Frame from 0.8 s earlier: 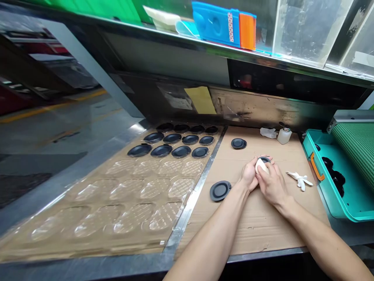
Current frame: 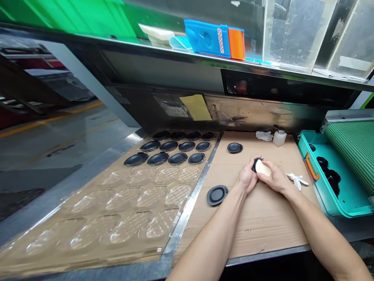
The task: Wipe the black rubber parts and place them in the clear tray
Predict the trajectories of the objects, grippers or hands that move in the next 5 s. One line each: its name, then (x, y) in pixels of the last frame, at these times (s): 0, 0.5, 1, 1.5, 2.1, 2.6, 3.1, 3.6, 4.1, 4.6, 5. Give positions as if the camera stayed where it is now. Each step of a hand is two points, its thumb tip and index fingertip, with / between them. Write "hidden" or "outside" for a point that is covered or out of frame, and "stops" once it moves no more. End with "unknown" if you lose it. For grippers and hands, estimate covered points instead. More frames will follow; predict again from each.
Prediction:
cream half-round sponge: (263, 168) (261, 165) (269, 158) (271, 158) (258, 170) hidden hidden hidden hidden hidden (266, 170)
left hand: (253, 158)/(260, 155) (253, 159)/(261, 158) (254, 160)/(261, 159) (257, 159)/(265, 159) (253, 160)/(261, 158) (265, 163)/(250, 148) (272, 169)/(259, 151) (270, 168)/(261, 156) (271, 168)/(262, 156) (265, 161)/(257, 152) (245, 156)/(255, 156)
right hand: (259, 174)/(259, 162) (260, 172)/(262, 159) (265, 165)/(269, 154) (268, 164)/(271, 154) (258, 173)/(259, 162) (265, 171)/(265, 164) (265, 175)/(266, 171) (266, 173)/(265, 166) (267, 173)/(264, 167) (264, 172)/(264, 165) (262, 172)/(264, 166)

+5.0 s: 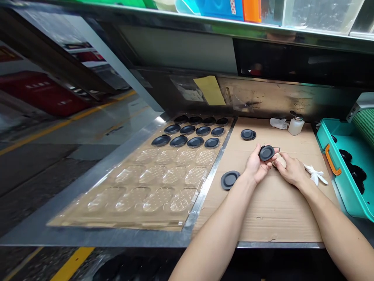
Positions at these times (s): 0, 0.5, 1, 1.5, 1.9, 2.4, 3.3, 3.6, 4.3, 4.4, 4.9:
black round rubber part: (266, 153) (272, 149) (269, 149) (269, 150) (276, 157) (279, 161) (285, 167) (285, 168) (256, 146) (249, 137) (246, 136)
cream half-round sponge: (280, 161) (282, 163) (281, 161) (285, 163) (289, 164) hidden hidden hidden (279, 162) stops
white cloth-wrapped pick tool: (316, 175) (316, 175) (316, 175) (316, 175) (314, 177) (283, 155) (289, 160) (290, 160) (320, 174) stops
left hand: (259, 144)/(270, 145) (264, 142)/(273, 141) (259, 142)/(277, 145) (261, 145)/(275, 147) (271, 146)/(282, 152) (277, 148)/(283, 161) (287, 154)/(288, 168) (288, 155)/(288, 171) (258, 135)/(260, 137) (253, 127)/(250, 131) (252, 130)/(248, 133)
right hand: (277, 162)/(279, 156) (277, 162)/(280, 158) (277, 162)/(279, 155) (281, 158)/(281, 155) (303, 163)/(304, 166) (285, 158)/(282, 159) (291, 162)/(289, 168) (291, 162)/(290, 169) (277, 168)/(277, 159) stops

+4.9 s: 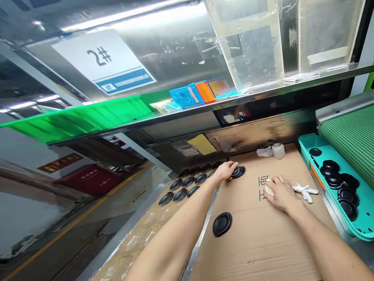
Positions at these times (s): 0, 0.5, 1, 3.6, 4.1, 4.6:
black round rubber part: (237, 171) (241, 170) (241, 168) hidden hidden outside
stack of black rubber parts: (240, 173) (241, 172) (241, 170) hidden hidden outside
left hand: (240, 164)/(238, 167) (242, 179)/(244, 165) (246, 175)/(246, 166) outside/(279, 280) unknown

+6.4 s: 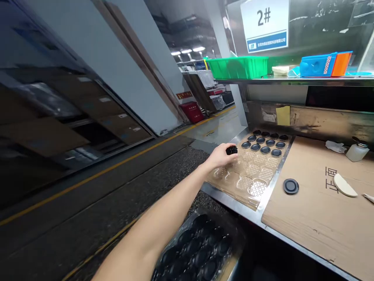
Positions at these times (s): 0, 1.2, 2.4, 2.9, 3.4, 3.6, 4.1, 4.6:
black round rubber part: (232, 149) (260, 154) hidden hidden hidden hidden hidden hidden
stack of black rubber parts: (232, 151) (259, 156) hidden hidden hidden hidden hidden hidden
cream half-round sponge: (345, 186) (345, 186) (332, 175) (338, 172) (346, 169) (324, 173) (323, 175) (335, 176)
black round rubber part: hidden hidden outside outside (323, 174) (327, 172) (320, 176) (324, 176)
left hand: (238, 156)/(236, 146) (264, 162)/(261, 151) outside outside (317, 167)/(326, 168) (318, 166)/(330, 168) stops

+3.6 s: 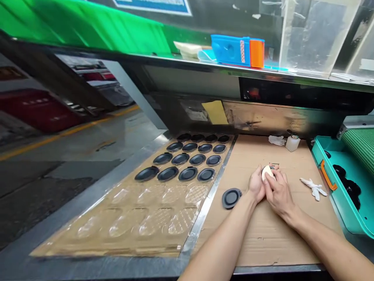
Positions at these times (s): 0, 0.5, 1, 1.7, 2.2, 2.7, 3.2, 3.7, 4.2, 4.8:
cream half-round sponge: (267, 173) (267, 174) (279, 171) (274, 183) (271, 171) (283, 167) (277, 177) (280, 181) stops
white cloth-wrapped pick tool: (314, 188) (314, 188) (314, 188) (314, 188) (314, 188) (314, 188) (314, 188) (295, 176) (278, 177) (280, 176)
black round rubber part: (271, 169) (265, 176) (269, 174) (271, 173) (267, 178) (268, 174) (263, 169) (266, 173) (272, 181) (273, 182)
left hand: (263, 165)/(273, 165) (265, 165)/(273, 165) (264, 165)/(273, 164) (268, 165)/(275, 167) (266, 166)/(274, 166) (262, 165)/(270, 164) (257, 163)/(270, 165) (260, 163)/(272, 169) (268, 164)/(278, 177) (270, 167)/(278, 183)
right hand: (269, 180)/(265, 172) (270, 177)/(268, 168) (275, 175)/(277, 162) (274, 180)/(271, 181) (274, 171)/(274, 166) (283, 167)/(284, 162) (280, 173)/(279, 173) (289, 169)/(287, 173) (274, 177)/(272, 174) (277, 176)/(275, 174)

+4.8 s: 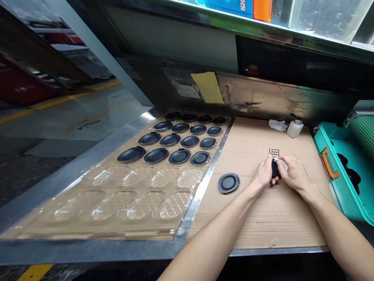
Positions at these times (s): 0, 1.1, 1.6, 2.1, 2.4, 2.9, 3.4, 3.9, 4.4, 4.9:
cream half-round sponge: (286, 168) (286, 168) (286, 168) (286, 168) (286, 168) hidden hidden hidden hidden (298, 170)
white cloth-wrapped pick tool: (282, 163) (281, 162) (305, 118) (304, 117) (302, 115) (283, 162) (284, 166) (287, 168) (288, 170) hidden
black round rubber part: (275, 169) (279, 171) (278, 169) (278, 168) (277, 167) (277, 169) (281, 172) (283, 175) (284, 176) (270, 163)
left hand: (272, 154)/(280, 170) (277, 156)/(282, 174) (281, 158)/(285, 172) (281, 157)/(284, 170) (274, 151)/(282, 163) (274, 153)/(282, 171) (278, 158)/(283, 178) (282, 163)/(283, 180) (282, 165)/(283, 180) (267, 154)/(277, 163)
right hand: (279, 163)/(276, 161) (283, 165)/(283, 172) (306, 117)/(303, 118) unknown

